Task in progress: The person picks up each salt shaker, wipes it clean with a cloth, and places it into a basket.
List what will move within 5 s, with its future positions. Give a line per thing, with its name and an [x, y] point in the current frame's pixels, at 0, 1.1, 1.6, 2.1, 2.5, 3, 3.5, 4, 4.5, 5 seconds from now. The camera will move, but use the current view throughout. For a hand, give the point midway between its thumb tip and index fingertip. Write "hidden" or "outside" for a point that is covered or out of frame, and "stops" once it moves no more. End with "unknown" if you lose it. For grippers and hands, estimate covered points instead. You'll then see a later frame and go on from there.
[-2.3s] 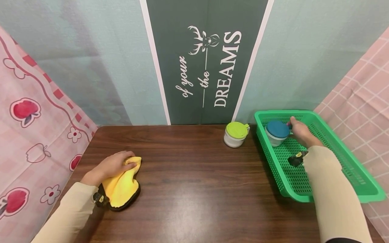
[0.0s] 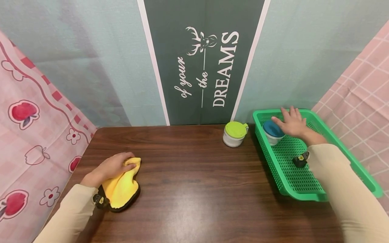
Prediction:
right hand: [284, 111] [258, 110] [245, 111] [235, 115] [231, 114] [236, 112] [243, 116] [247, 118] [250, 123] [254, 127]

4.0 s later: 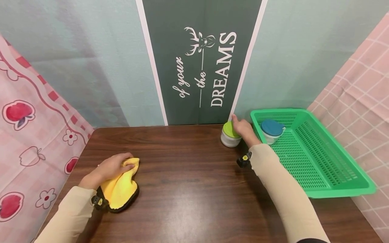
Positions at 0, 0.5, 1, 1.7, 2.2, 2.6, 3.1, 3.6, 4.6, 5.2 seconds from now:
right hand: [244, 118] [247, 122] [252, 127] [252, 134] [251, 135] [249, 135] [248, 137] [249, 138] [247, 136] [249, 134]

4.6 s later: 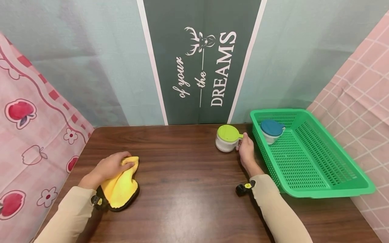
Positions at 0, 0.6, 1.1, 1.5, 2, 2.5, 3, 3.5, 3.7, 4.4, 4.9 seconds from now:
salt shaker with green lid: [227, 138] [227, 136] [225, 137] [222, 138] [218, 141] [212, 145] [208, 149] [204, 151] stops
yellow cloth: [121, 186] [121, 186] [121, 188] [123, 187] [136, 175] [149, 170] [163, 166] [172, 166] [175, 167] [180, 170] [180, 173]
left hand: [135, 162] [131, 165] [131, 169] [131, 166] [139, 155] [151, 150] [165, 147] [176, 146] [179, 148] [185, 150] [186, 153]
right hand: [248, 136] [249, 134] [247, 135] [244, 136] [240, 138] [236, 141] [232, 144] [228, 146] stops

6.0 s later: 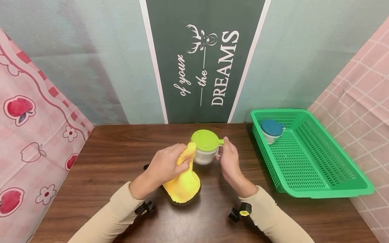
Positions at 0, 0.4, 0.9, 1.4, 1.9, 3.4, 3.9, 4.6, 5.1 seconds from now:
yellow cloth: [184, 177] [187, 179] [190, 179] [197, 182] [200, 183] [192, 183] [187, 182] [183, 176] [180, 171]
left hand: [190, 158] [193, 159] [198, 159] [206, 160] [209, 161] [200, 161] [193, 162] [184, 156] [181, 151]

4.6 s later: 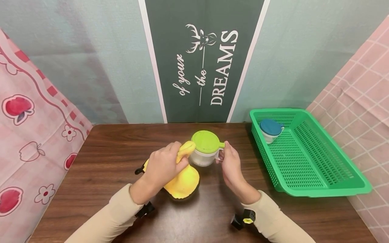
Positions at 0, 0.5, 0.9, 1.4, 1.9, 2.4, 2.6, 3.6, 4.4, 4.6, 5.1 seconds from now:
yellow cloth: [182, 175] [180, 171] [178, 169] [180, 171] [182, 173] [184, 176] [185, 178] [196, 183] [203, 184] [202, 184] [197, 183]
left hand: [183, 155] [180, 150] [179, 149] [181, 151] [184, 154] [188, 157] [189, 159] [203, 161] [209, 163] [209, 163] [204, 162]

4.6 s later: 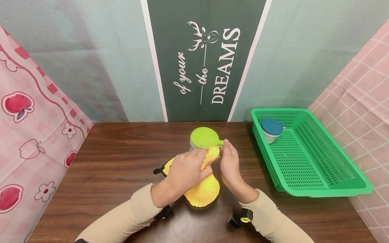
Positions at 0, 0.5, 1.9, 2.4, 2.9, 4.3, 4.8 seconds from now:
salt shaker with green lid: [204, 141] [205, 142] [207, 147] [207, 150] [207, 151] [204, 158] [203, 162]
yellow cloth: [202, 184] [197, 183] [184, 176] [182, 172] [181, 168] [179, 161] [179, 159]
left hand: [209, 162] [205, 161] [188, 156] [185, 151] [183, 148] [188, 144] [192, 144]
right hand: [224, 142] [227, 145] [230, 147] [230, 147] [231, 148] [227, 151] [225, 154]

